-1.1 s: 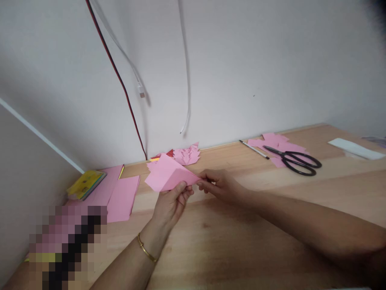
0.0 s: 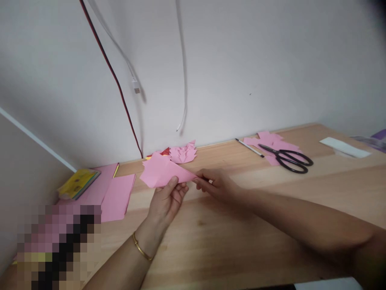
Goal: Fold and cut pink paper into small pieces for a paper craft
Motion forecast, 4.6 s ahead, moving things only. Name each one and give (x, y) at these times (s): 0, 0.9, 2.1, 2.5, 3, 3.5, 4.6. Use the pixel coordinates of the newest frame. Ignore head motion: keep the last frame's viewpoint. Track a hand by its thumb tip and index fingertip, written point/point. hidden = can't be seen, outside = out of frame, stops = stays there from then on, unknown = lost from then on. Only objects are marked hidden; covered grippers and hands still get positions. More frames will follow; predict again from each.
folded pink paper: (165, 172) (167, 174) (182, 165) (178, 171) (184, 170) (185, 185) (188, 192)
left hand: (178, 177)/(176, 176) (187, 181)/(184, 178) (172, 173)/(175, 178) (194, 184)/(192, 187) (159, 171)/(159, 175) (191, 201)/(198, 204) (171, 209)/(173, 210)
right hand: (196, 180)/(197, 187) (193, 181)/(193, 182) (200, 167)/(206, 173) (195, 174)/(200, 180) (200, 171)/(208, 177) (199, 187)/(202, 185) (225, 206)/(216, 207)

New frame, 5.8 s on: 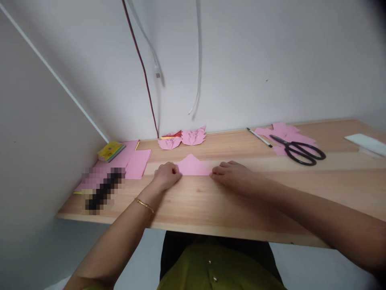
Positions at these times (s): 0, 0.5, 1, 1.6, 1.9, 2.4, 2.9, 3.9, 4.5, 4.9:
folded pink paper: (192, 167) (198, 167) (193, 167) (194, 168) (193, 167) (196, 161) (195, 150) (197, 159) stops
left hand: (179, 175)/(177, 177) (177, 176)/(176, 177) (218, 207)/(212, 175) (188, 181)/(185, 172) (183, 171)/(179, 168) (188, 156)/(186, 154) (188, 152)/(190, 149) (187, 166)/(186, 168) stops
right hand: (222, 181)/(216, 182) (228, 177)/(221, 181) (221, 179)/(215, 180) (220, 180)/(219, 184) (211, 171)/(210, 173) (201, 157)/(200, 157) (200, 152)/(198, 151) (206, 164)/(208, 166) (204, 160)/(210, 165) (205, 162)/(210, 164)

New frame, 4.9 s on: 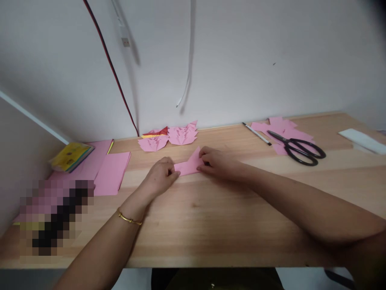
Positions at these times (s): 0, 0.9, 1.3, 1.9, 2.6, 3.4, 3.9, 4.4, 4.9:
folded pink paper: (189, 164) (190, 164) (192, 163) (190, 164) (190, 163) (184, 168) (187, 171) (178, 173) (178, 173)
black-handled scissors: (296, 147) (296, 147) (296, 147) (296, 147) (296, 147) (283, 147) (274, 146) (206, 167) (216, 165)
left hand: (179, 172)/(173, 178) (178, 172)/(181, 163) (190, 178)/(193, 176) (180, 180)/(180, 182) (179, 180)/(182, 181) (176, 173)/(177, 171) (187, 171)/(189, 168) (210, 191)/(210, 203) (220, 198)/(221, 205)
right hand: (199, 168)/(205, 170) (198, 169)/(203, 166) (201, 169)/(198, 161) (207, 169)/(197, 166) (204, 180)/(195, 177) unknown

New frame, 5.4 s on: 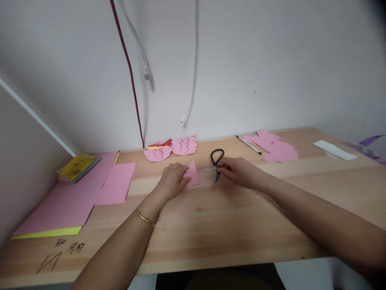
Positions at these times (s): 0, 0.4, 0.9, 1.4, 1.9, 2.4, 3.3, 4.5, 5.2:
folded pink paper: (191, 175) (191, 178) (190, 178) (189, 182) (190, 183) (191, 184) (189, 185) (185, 186) (185, 186)
black-handled scissors: (217, 167) (210, 169) (205, 175) (206, 178) (208, 180) (208, 183) (203, 187) (195, 189) (194, 190)
left hand: (189, 177)/(190, 169) (187, 175)/(190, 174) (185, 175)/(192, 176) (187, 180)/(195, 181) (189, 183)/(195, 181) (191, 185)/(197, 181) (191, 185)/(196, 179) (186, 187)/(189, 184) (185, 188)/(191, 184)
right hand: (219, 169)/(223, 172) (211, 171)/(215, 172) (208, 177)/(210, 177) (212, 183)/(207, 180) (216, 189)/(206, 183) (217, 188)/(207, 186) (215, 192)/(207, 191) (206, 195)/(200, 194) (207, 196)/(199, 196)

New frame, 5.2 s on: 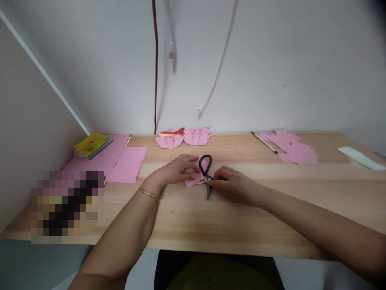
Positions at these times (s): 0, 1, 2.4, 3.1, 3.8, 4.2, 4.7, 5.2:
folded pink paper: (197, 174) (198, 175) (198, 175) (198, 176) (200, 177) (201, 177) (203, 173) (204, 178)
black-handled scissors: (209, 178) (208, 179) (206, 182) (206, 183) (208, 184) (212, 190) (258, 159) (264, 162)
pink paper strip: hidden hidden hidden hidden hidden hidden (193, 175) (213, 167)
left hand: (194, 176)/(201, 173) (193, 179)/(202, 173) (188, 183)/(190, 183) (191, 183)/(190, 182) (191, 183)/(190, 182) (192, 184)/(191, 179) (189, 182)/(189, 179) (197, 176)/(197, 177)
right hand: (217, 186)/(209, 185) (215, 187)/(208, 188) (214, 191)/(205, 190) (214, 192)/(205, 191) (214, 195)/(206, 195) (221, 198)/(215, 197) (261, 167)/(250, 161) (209, 172)/(208, 170)

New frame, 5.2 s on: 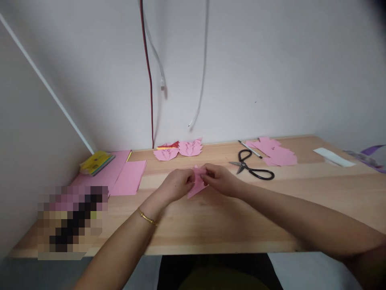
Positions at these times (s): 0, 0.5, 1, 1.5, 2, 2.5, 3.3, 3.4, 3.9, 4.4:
folded pink paper: (197, 184) (199, 182) (197, 182) (197, 182) (197, 182) (197, 184) (200, 188) (200, 187) (200, 177) (198, 173)
black-handled scissors: (249, 168) (249, 168) (244, 164) (256, 152) (273, 154) stops
pink paper strip: (198, 172) (255, 147) (253, 152) (251, 158) stops
left hand: (191, 183)/(191, 184) (195, 178)/(196, 177) (187, 173)/(188, 173) (187, 173)/(186, 174) (192, 174)/(191, 172) (193, 173)/(192, 174) (197, 181)/(197, 181) (195, 181)/(196, 182) (188, 169)/(186, 173) (185, 161)/(183, 170)
right hand: (201, 178)/(200, 177) (259, 149)/(259, 142) (243, 171)/(236, 162) (256, 157)/(248, 153) (226, 163)/(219, 162) (201, 174)/(197, 174) (206, 180)/(204, 180) (205, 178)/(202, 179) (204, 170)/(205, 172) (203, 170)/(205, 172)

